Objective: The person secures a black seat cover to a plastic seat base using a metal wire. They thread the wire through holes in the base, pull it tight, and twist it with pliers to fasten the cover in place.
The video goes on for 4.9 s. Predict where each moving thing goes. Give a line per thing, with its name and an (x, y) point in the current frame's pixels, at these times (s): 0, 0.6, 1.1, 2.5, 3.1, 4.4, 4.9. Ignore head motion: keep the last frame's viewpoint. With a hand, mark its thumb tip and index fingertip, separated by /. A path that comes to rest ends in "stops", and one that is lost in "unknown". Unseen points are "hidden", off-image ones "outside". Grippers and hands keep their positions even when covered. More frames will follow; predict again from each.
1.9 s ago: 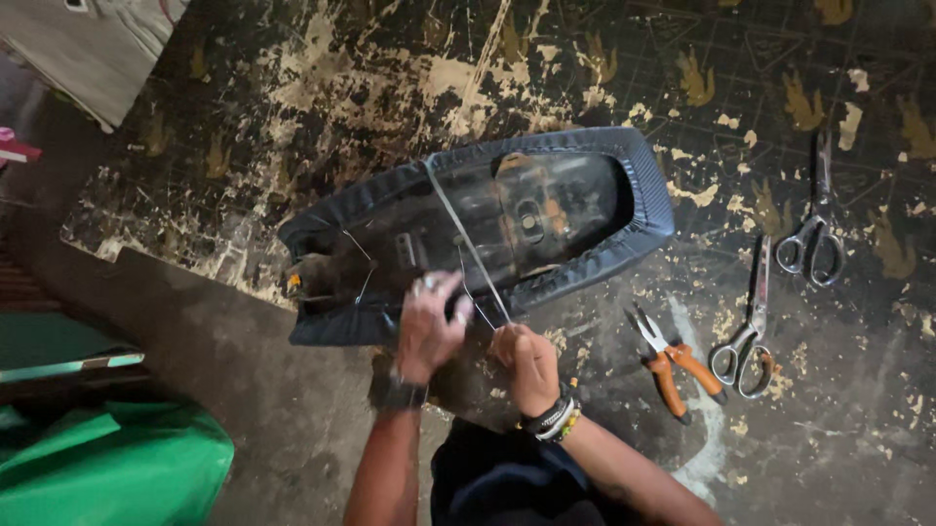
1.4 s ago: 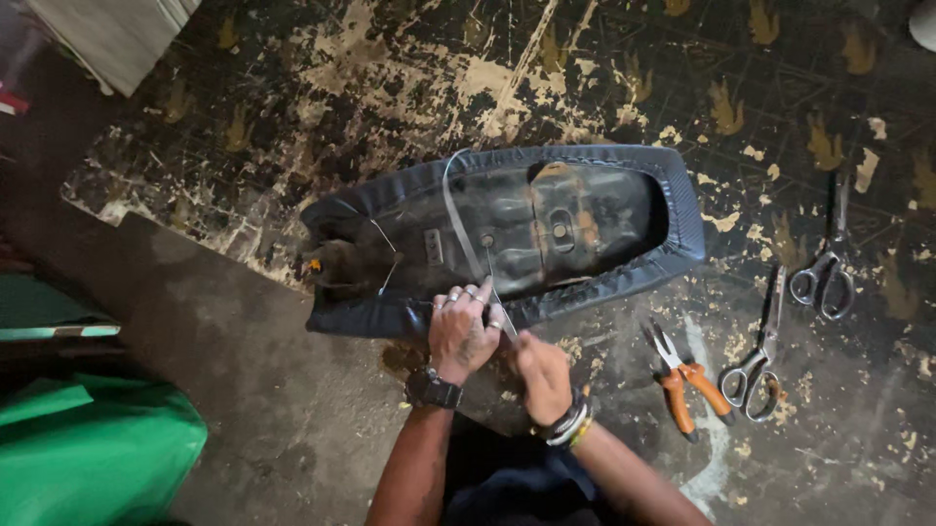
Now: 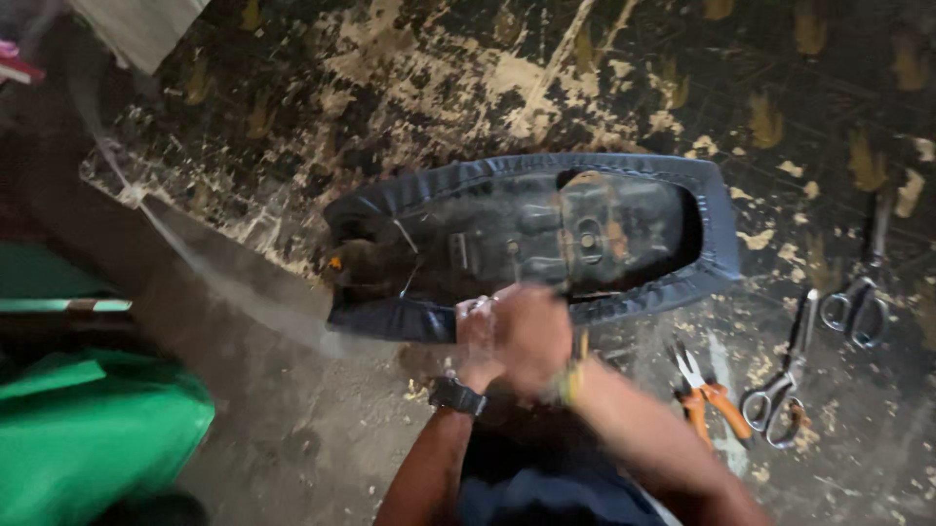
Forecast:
motorcycle seat with black cover: (534, 245) (534, 245) (522, 223) (513, 111) (509, 119) (511, 128) (511, 129)
long metal wire: (241, 300) outside stops
left hand: (513, 311)/(510, 295) (532, 366)/(505, 309) (525, 302)/(496, 233) (540, 31)/(508, 6) (542, 34)/(516, 55) (559, 39)/(533, 70) (557, 61)/(531, 73)
right hand: (486, 336)/(501, 335) (549, 329)/(575, 267) (527, 321)/(563, 264) (528, 119)/(554, 4) (525, 115)/(549, 49) (551, 108)/(600, 62) (566, 46)/(592, 77)

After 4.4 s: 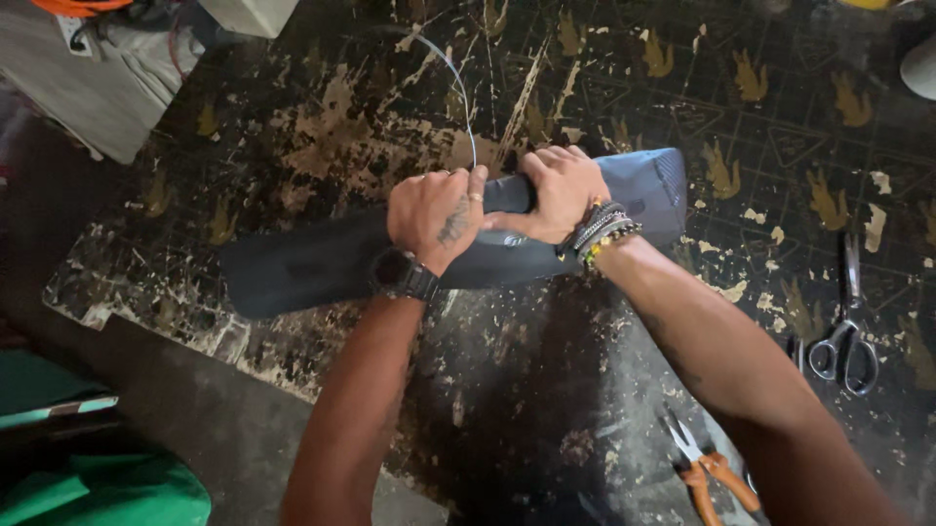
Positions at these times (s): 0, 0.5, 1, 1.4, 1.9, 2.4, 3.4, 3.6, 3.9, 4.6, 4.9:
motorcycle seat with black cover: (461, 237) (460, 237) (458, 239) (457, 245) (461, 255) (478, 310) (495, 326) stops
long metal wire: (459, 85) (459, 85) (459, 85) (459, 85) (459, 85) (441, 230) (267, 345) (350, 452) (386, 519) (404, 270) (405, 258)
left hand: (481, 169)/(464, 195) (484, 187)/(463, 197) (512, 208)/(478, 190) (495, 194)/(476, 189) (493, 215)/(479, 212) (465, 350)/(467, 340) (474, 391)/(470, 354) (473, 387)/(468, 345) (476, 391)/(475, 351) (487, 388)/(483, 351) (486, 378)/(475, 339)
right hand: (487, 231)/(532, 175) (494, 165)/(529, 184) (501, 148)/(532, 170) (482, 286)/(509, 174) (474, 274)/(502, 211) (476, 409)/(514, 370) (457, 372)/(450, 364) (468, 404)/(479, 420) (461, 462)/(495, 467) (479, 297)/(473, 288) (706, 397)/(742, 413)

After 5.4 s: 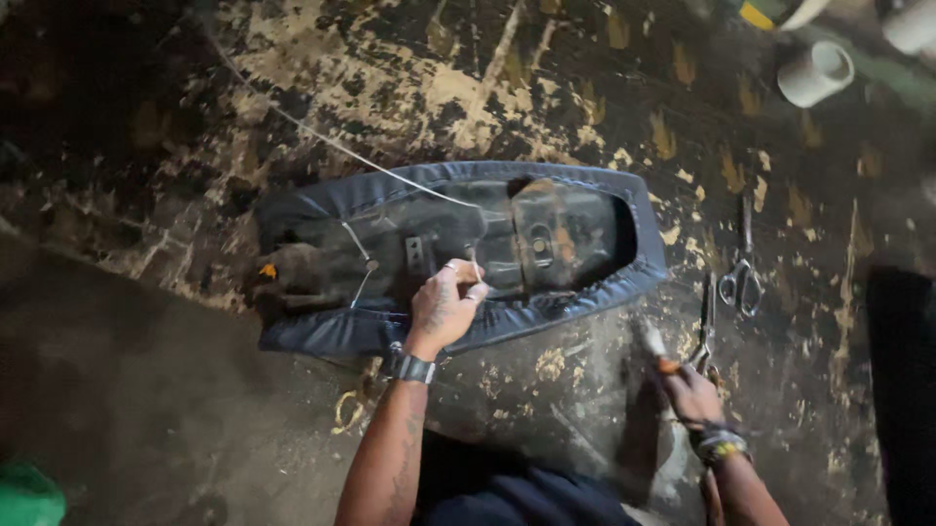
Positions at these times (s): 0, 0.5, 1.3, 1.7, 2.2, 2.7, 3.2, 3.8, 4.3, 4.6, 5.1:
long metal wire: (366, 161) (380, 162) (355, 181) (358, 181) (361, 187) (337, 234) (281, 249) (275, 255) (347, 220) (347, 192) (310, 157)
orange-handled pliers: (665, 365) (644, 366) (548, 266) (520, 279) (529, 278) (536, 274) (535, 274) (547, 278) (546, 273) (553, 276) (639, 207)
left hand: (484, 283)/(478, 270) (489, 284)/(482, 273) (496, 282)/(495, 272) (496, 282)/(496, 272) (497, 282)/(496, 273) (499, 282)/(498, 274) (497, 284)/(494, 281) (494, 285)/(490, 276) (482, 276)/(481, 270) (475, 269)/(475, 262) (465, 265)/(462, 260)
right hand: (657, 379)/(671, 366) (634, 387)/(666, 381) (587, 270)/(559, 262) (545, 288)/(536, 276) (558, 289)/(551, 258) (558, 277)/(556, 268) (560, 278)/(535, 263) (567, 278)/(562, 268) (571, 292)/(576, 288) (581, 294)/(600, 281) (628, 238)/(634, 220)

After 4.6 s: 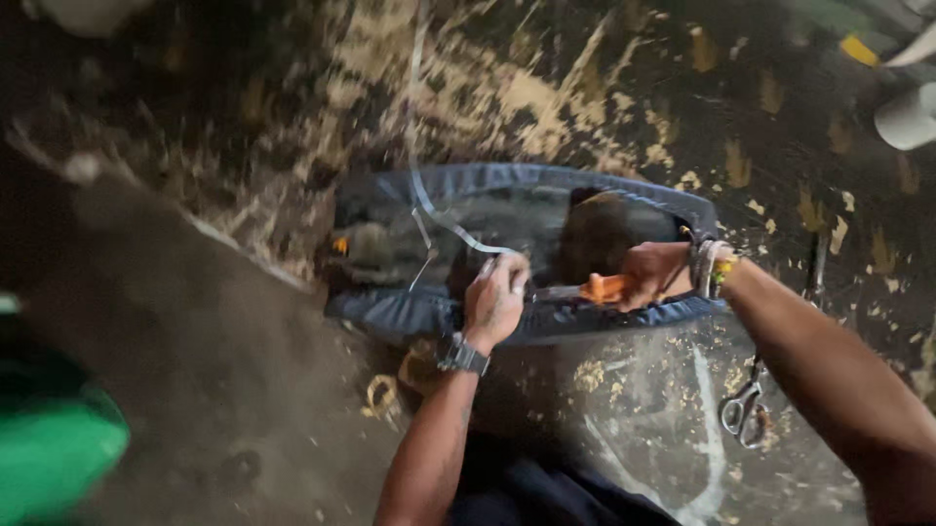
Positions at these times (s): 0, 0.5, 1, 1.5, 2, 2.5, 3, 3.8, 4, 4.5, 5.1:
motorcycle seat with black cover: (521, 253) (521, 253) (521, 253) (521, 253) (497, 248) (530, 268) (515, 293) (585, 295) stops
long metal wire: (418, 183) (400, 146) (669, 261) (808, 315) (817, 323) (817, 323) (817, 323) (655, 335) (618, 382) (617, 427) (783, 486)
orange-handled pliers: (600, 291) (686, 233) (754, 376) (717, 378) stops
left hand: (523, 273)/(524, 266) (515, 268)/(513, 262) (692, 360)/(696, 358) (597, 379)/(598, 369) (486, 320)/(461, 317) (484, 223)/(469, 204) (502, 233)/(498, 194) (625, 300)/(649, 298) (600, 250)/(612, 271) (612, 293)/(615, 262) (615, 327)/(627, 314)
right hand: (623, 313)/(643, 303) (679, 264)/(687, 246) (757, 403)/(765, 361) (710, 374)/(709, 371) (675, 228)/(648, 233) (557, 340)/(542, 336) (571, 408)/(563, 391) (649, 445)/(647, 434) (630, 493)/(628, 486) (600, 482)/(598, 477) (570, 383)/(567, 389)

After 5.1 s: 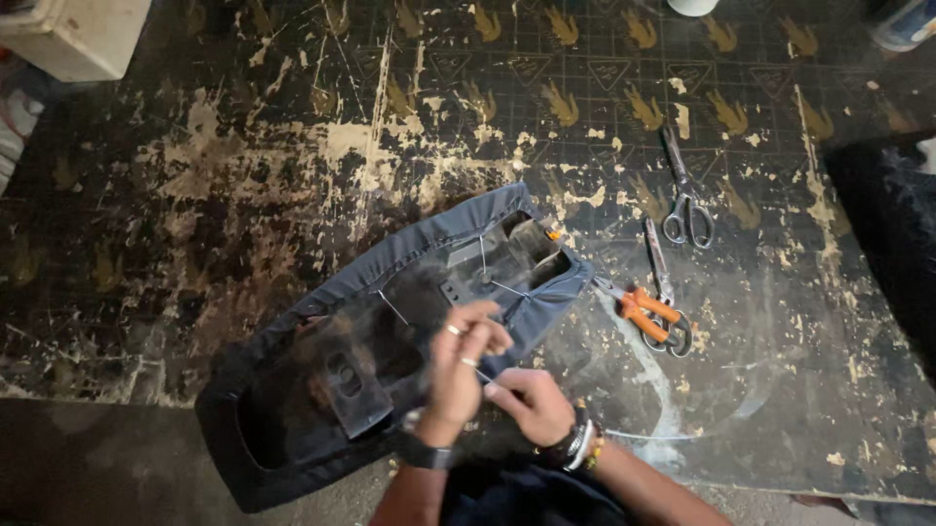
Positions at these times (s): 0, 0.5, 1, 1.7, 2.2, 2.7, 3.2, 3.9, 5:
long metal wire: (658, 435) (614, 367) (602, 404) (658, 411) (639, 416) (644, 429) (634, 434) (654, 471) (510, 478)
left hand: (487, 329)/(497, 308) (452, 364)/(467, 356) (441, 350)/(461, 343) (445, 357)/(447, 346) (437, 366)/(441, 357) (467, 421)/(480, 422) (452, 396)/(445, 386) (463, 401)/(457, 402) (457, 360)/(458, 339)
right hand: (490, 389)/(497, 392) (517, 413)/(552, 418) (510, 399)/(542, 415) (504, 410)/(531, 428) (503, 416)/(530, 432) (516, 466)/(544, 477) (488, 411)/(492, 443) (485, 402)/(487, 431) (651, 316)/(663, 303)

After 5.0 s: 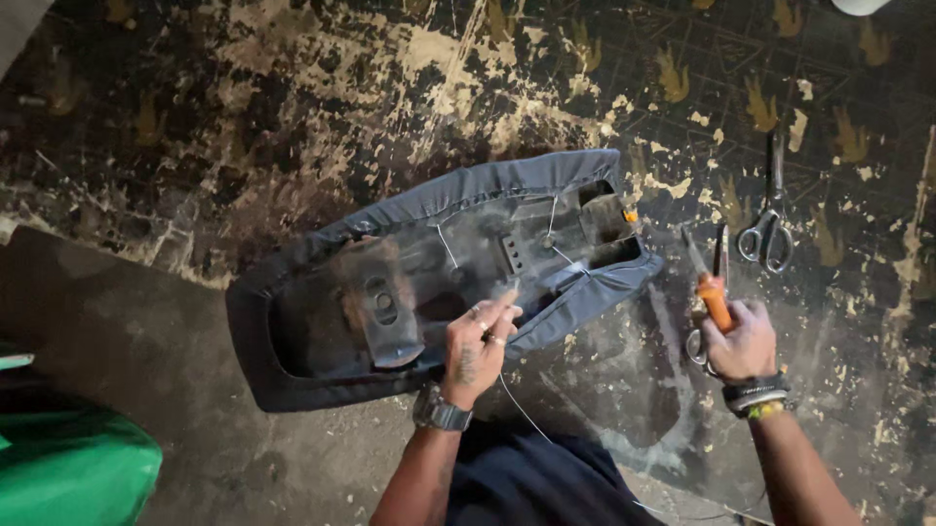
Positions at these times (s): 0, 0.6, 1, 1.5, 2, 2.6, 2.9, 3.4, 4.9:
long metal wire: (563, 450) (556, 452) (551, 452) (549, 451) (544, 446) (576, 469) (568, 410) (631, 376) (618, 362)
orange-handled pliers: (711, 291) (591, 336) (592, 333) (595, 356) (573, 395) (702, 339) (711, 340) stops
left hand: (509, 314)/(515, 292) (515, 328)/(521, 309) (510, 333)/(519, 310) (511, 331)/(515, 309) (516, 332)/(519, 325) (497, 307)/(496, 291) (469, 290)/(468, 283) (466, 293)/(452, 275) (464, 295)/(451, 270)
right hand: (704, 319)/(720, 308) (608, 367)/(604, 334) (610, 365)/(609, 331) (615, 396)/(616, 389) (609, 417)/(570, 397) (673, 356)/(671, 351) (603, 396)/(611, 368) (502, 374)/(511, 370) (500, 360)/(513, 364)

